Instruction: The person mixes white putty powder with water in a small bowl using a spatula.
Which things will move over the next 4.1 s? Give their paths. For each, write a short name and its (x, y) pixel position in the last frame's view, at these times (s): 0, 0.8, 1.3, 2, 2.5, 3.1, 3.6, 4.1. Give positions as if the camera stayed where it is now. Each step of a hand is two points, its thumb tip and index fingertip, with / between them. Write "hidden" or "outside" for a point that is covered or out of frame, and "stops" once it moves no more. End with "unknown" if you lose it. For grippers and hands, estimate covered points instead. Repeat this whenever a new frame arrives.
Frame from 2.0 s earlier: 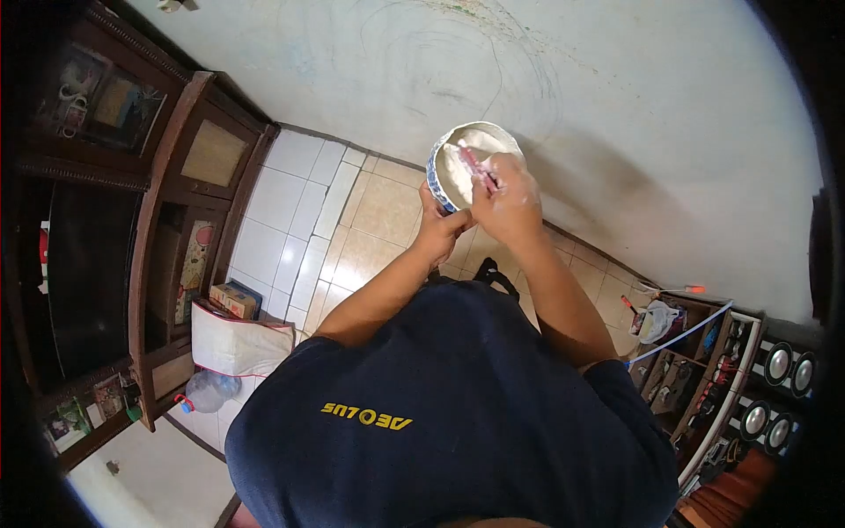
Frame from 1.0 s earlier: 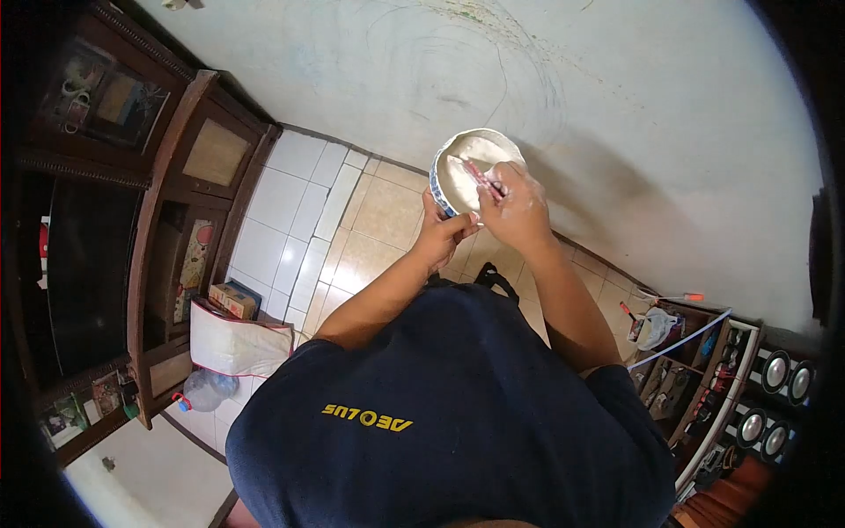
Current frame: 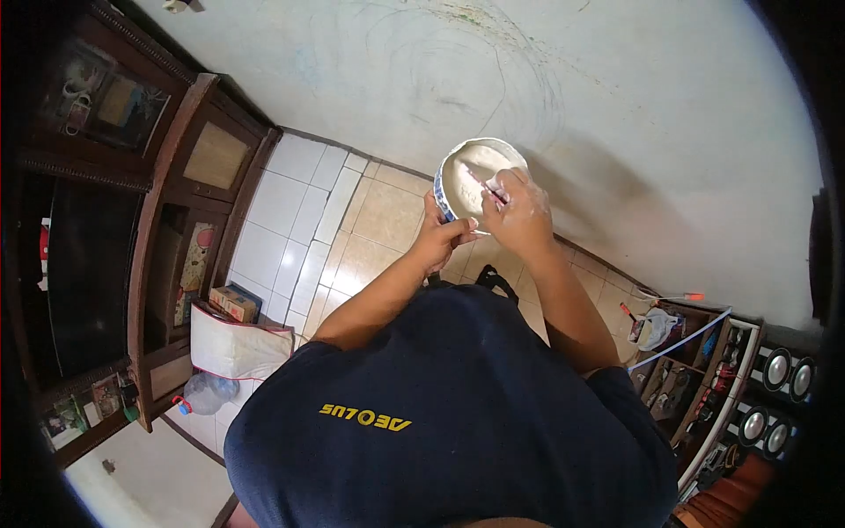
blue-and-white bowl of putty: (481, 186) (487, 199) (504, 205) (582, 194) (585, 181) (551, 162) (542, 175) (523, 177)
red putty spatula: (479, 182) (511, 180) (518, 190) (599, 183) (608, 169) (589, 148) (566, 147) (540, 160)
left hand: (470, 222)/(450, 186) (450, 197)/(458, 169) (461, 190)/(477, 172) (555, 180)/(556, 162) (570, 188)/(556, 165) (553, 197)/(526, 167) (509, 170)/(520, 170) (499, 197)/(510, 177)
right hand: (489, 192)/(500, 188) (519, 200)/(526, 197) (528, 203)/(538, 201) (605, 197)/(613, 192) (616, 179)/(623, 173) (595, 155)/(606, 145) (579, 161)/(574, 146) (566, 185)/(562, 168)

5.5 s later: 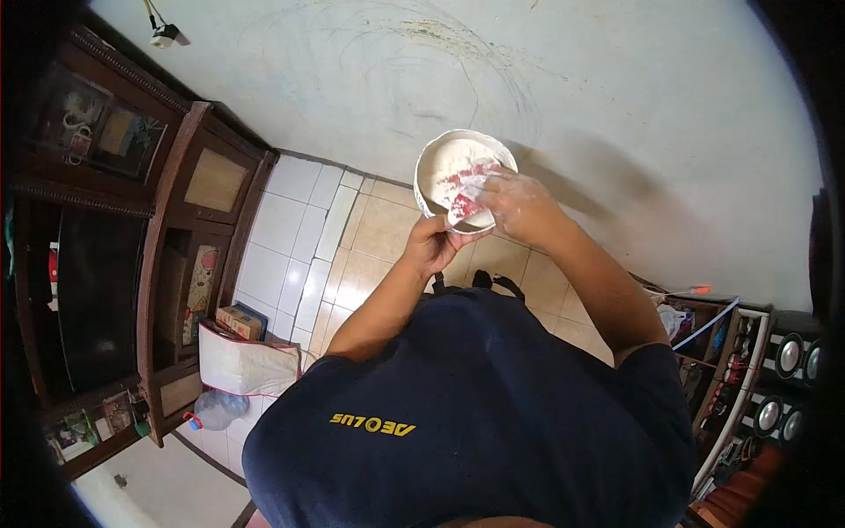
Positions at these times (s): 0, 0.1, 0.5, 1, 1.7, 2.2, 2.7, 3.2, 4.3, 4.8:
blue-and-white bowl of putty: (465, 181) (465, 186) (469, 201) (466, 200) (480, 213) (476, 226) (474, 221) (477, 196) (463, 193) (460, 185)
red putty spatula: (466, 193) (470, 205) (467, 204) (469, 231) (495, 194) (482, 226) (460, 200) (499, 176) (478, 169) (454, 186)
left hand: (450, 216)/(465, 184) (446, 221)/(464, 188) (434, 221)/(457, 196) (439, 225)/(455, 199) (427, 213)/(461, 198) (429, 193)/(463, 198) (428, 195)/(462, 198) (439, 212)/(459, 187) (453, 226)/(452, 197) (453, 222)/(444, 186)
right hand: (493, 205)/(478, 194) (502, 220)/(485, 207) (507, 224)/(486, 216) (501, 242)/(491, 236) (513, 198)/(506, 185) (501, 210)/(491, 205) (483, 203)/(469, 182) (512, 190)/(516, 165) (492, 186)/(490, 165) (469, 198)/(464, 186)

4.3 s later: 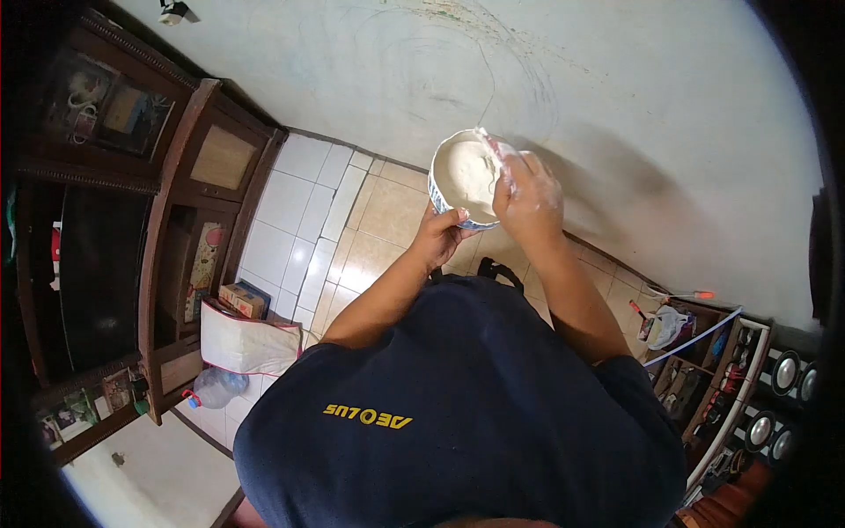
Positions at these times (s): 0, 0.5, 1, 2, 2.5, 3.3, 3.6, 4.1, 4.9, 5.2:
blue-and-white bowl of putty: (477, 180) (474, 171) (470, 172) (466, 167) (468, 159) (462, 161) (460, 161) stops
red putty spatula: (495, 156) (469, 172) (511, 151) (494, 145) (462, 162) (448, 162) (460, 147) (478, 153) (483, 149) (497, 148)
left hand: (465, 213)/(465, 183) (466, 209)/(457, 171) (460, 210)/(456, 174) (456, 207)/(451, 172) (458, 201)/(452, 164) (456, 199)/(448, 163) (454, 201)/(446, 165) (443, 206)/(442, 168) (446, 203)/(447, 164) (444, 197)/(444, 164)
right hand: (509, 174)/(507, 153) (484, 185)/(479, 172) (516, 165)/(521, 154) (504, 160)/(504, 150) (481, 172)/(481, 173) (464, 175)/(464, 175) (476, 162)/(470, 159) (489, 165)/(497, 154) (492, 162)/(509, 163) (507, 170)/(523, 171)

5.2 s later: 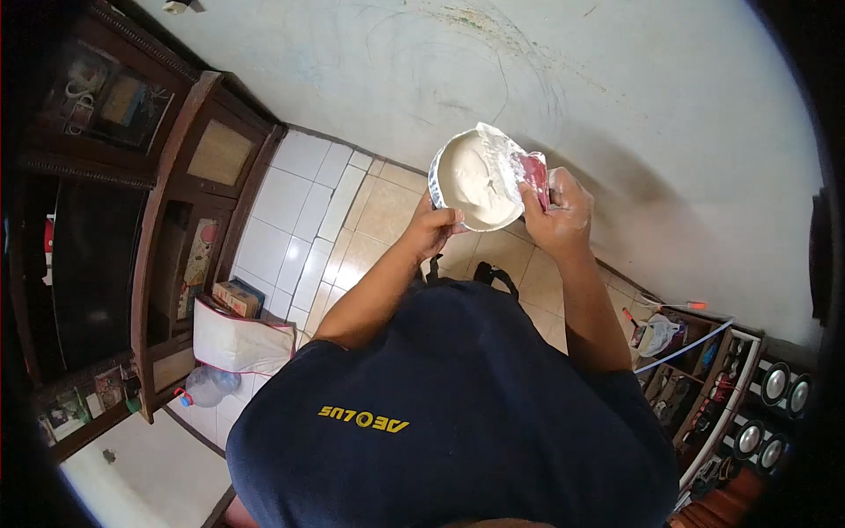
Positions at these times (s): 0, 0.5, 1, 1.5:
blue-and-white bowl of putty: (475, 181) (478, 171) (478, 169) (477, 163)
red putty spatula: (518, 166) (531, 160) (524, 150) (488, 153)
right hand: (525, 189)/(542, 191) (536, 181)/(557, 188) (530, 167)/(540, 160) (492, 174)/(501, 161)

